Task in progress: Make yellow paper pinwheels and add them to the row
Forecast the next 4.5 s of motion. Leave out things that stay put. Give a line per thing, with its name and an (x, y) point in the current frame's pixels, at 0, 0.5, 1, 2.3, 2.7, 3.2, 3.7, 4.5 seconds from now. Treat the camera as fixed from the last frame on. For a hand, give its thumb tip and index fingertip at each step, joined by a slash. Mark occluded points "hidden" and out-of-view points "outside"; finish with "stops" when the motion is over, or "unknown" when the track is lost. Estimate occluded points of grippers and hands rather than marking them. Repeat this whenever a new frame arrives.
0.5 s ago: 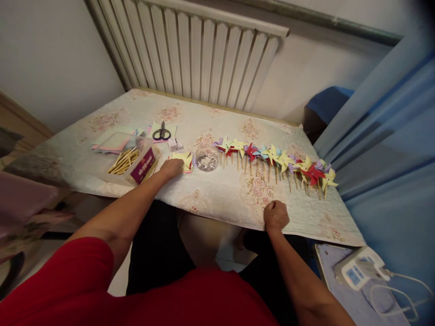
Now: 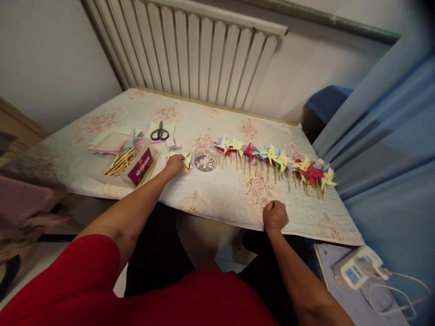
yellow paper square with diagonal slits: (181, 160) (181, 161) (181, 161) (174, 158) (168, 152) (183, 160) (220, 190) (221, 192)

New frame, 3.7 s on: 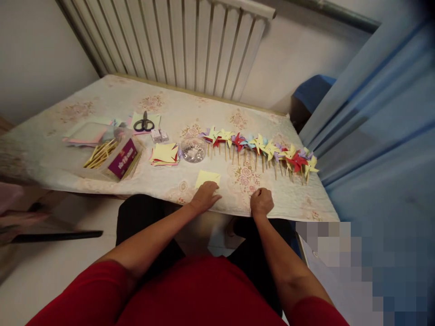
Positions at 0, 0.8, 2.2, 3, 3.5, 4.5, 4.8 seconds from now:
left hand: (217, 194)/(217, 190) (211, 195)/(210, 180) (205, 194)/(206, 182) (193, 189)/(193, 177) (208, 184)/(209, 174) stops
right hand: (260, 191)/(259, 192) (260, 191)/(259, 192) (207, 193)/(212, 178) (210, 194)/(217, 179) (210, 194)/(217, 180) (211, 197)/(213, 183) unknown

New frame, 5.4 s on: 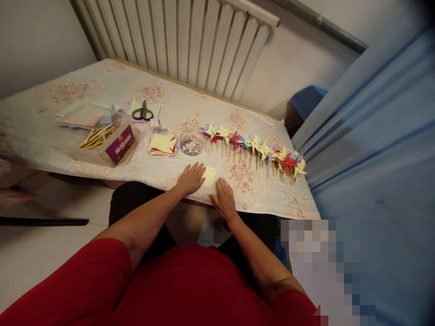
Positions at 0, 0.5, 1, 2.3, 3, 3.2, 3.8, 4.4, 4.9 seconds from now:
left hand: (204, 178)/(206, 169) (204, 178)/(206, 169) (196, 179)/(199, 170) (195, 173)/(191, 172) (194, 175)/(192, 176) (194, 169)/(192, 169) (203, 180)/(205, 172) (201, 181)/(203, 171) (197, 182)/(201, 172)

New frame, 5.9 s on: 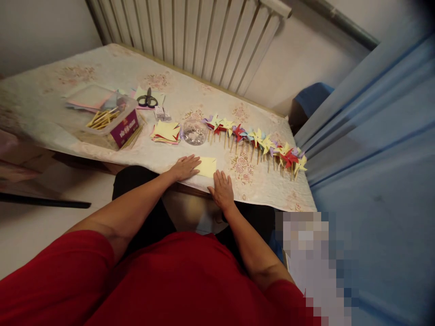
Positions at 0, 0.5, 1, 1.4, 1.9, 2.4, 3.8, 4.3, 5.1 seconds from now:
right hand: (209, 186)/(214, 174) (213, 186)/(218, 174) (200, 184)/(204, 171) (203, 186)/(206, 173) (203, 186)/(206, 172) (203, 187)/(207, 173) (205, 173)/(206, 163) (211, 170)/(213, 161) (210, 183)/(210, 172)

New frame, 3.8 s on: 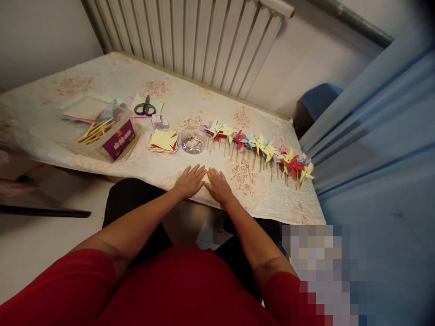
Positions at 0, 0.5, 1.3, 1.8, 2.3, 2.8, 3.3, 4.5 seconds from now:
right hand: (204, 183)/(205, 172) (211, 180)/(213, 170) (209, 194)/(210, 181) (212, 200)/(213, 188) (219, 192)/(219, 182) (205, 181)/(204, 171) (203, 181)/(204, 171) (201, 185)/(205, 171)

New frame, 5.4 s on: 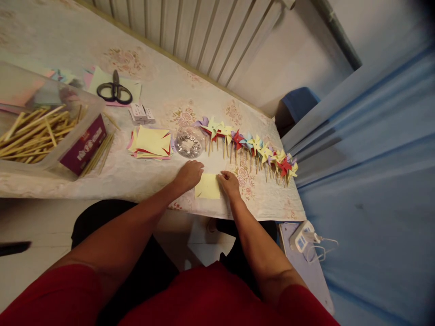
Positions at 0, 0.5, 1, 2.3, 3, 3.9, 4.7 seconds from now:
yellow paper square with diagonal slits: (207, 186) (207, 184) (213, 172) (215, 168) (220, 165) (217, 165) (216, 166)
left hand: (201, 170)/(203, 170) (202, 165)/(204, 164) (211, 160)/(210, 167) (214, 167)/(214, 165) (211, 172)/(215, 168) (212, 169)/(208, 171) (209, 170)/(206, 171)
right hand: (219, 175)/(220, 173) (215, 175)/(217, 177) (226, 166)/(227, 168) (215, 172)/(217, 168) (221, 168)/(222, 165) (213, 170)/(214, 169) (213, 170)/(212, 170)

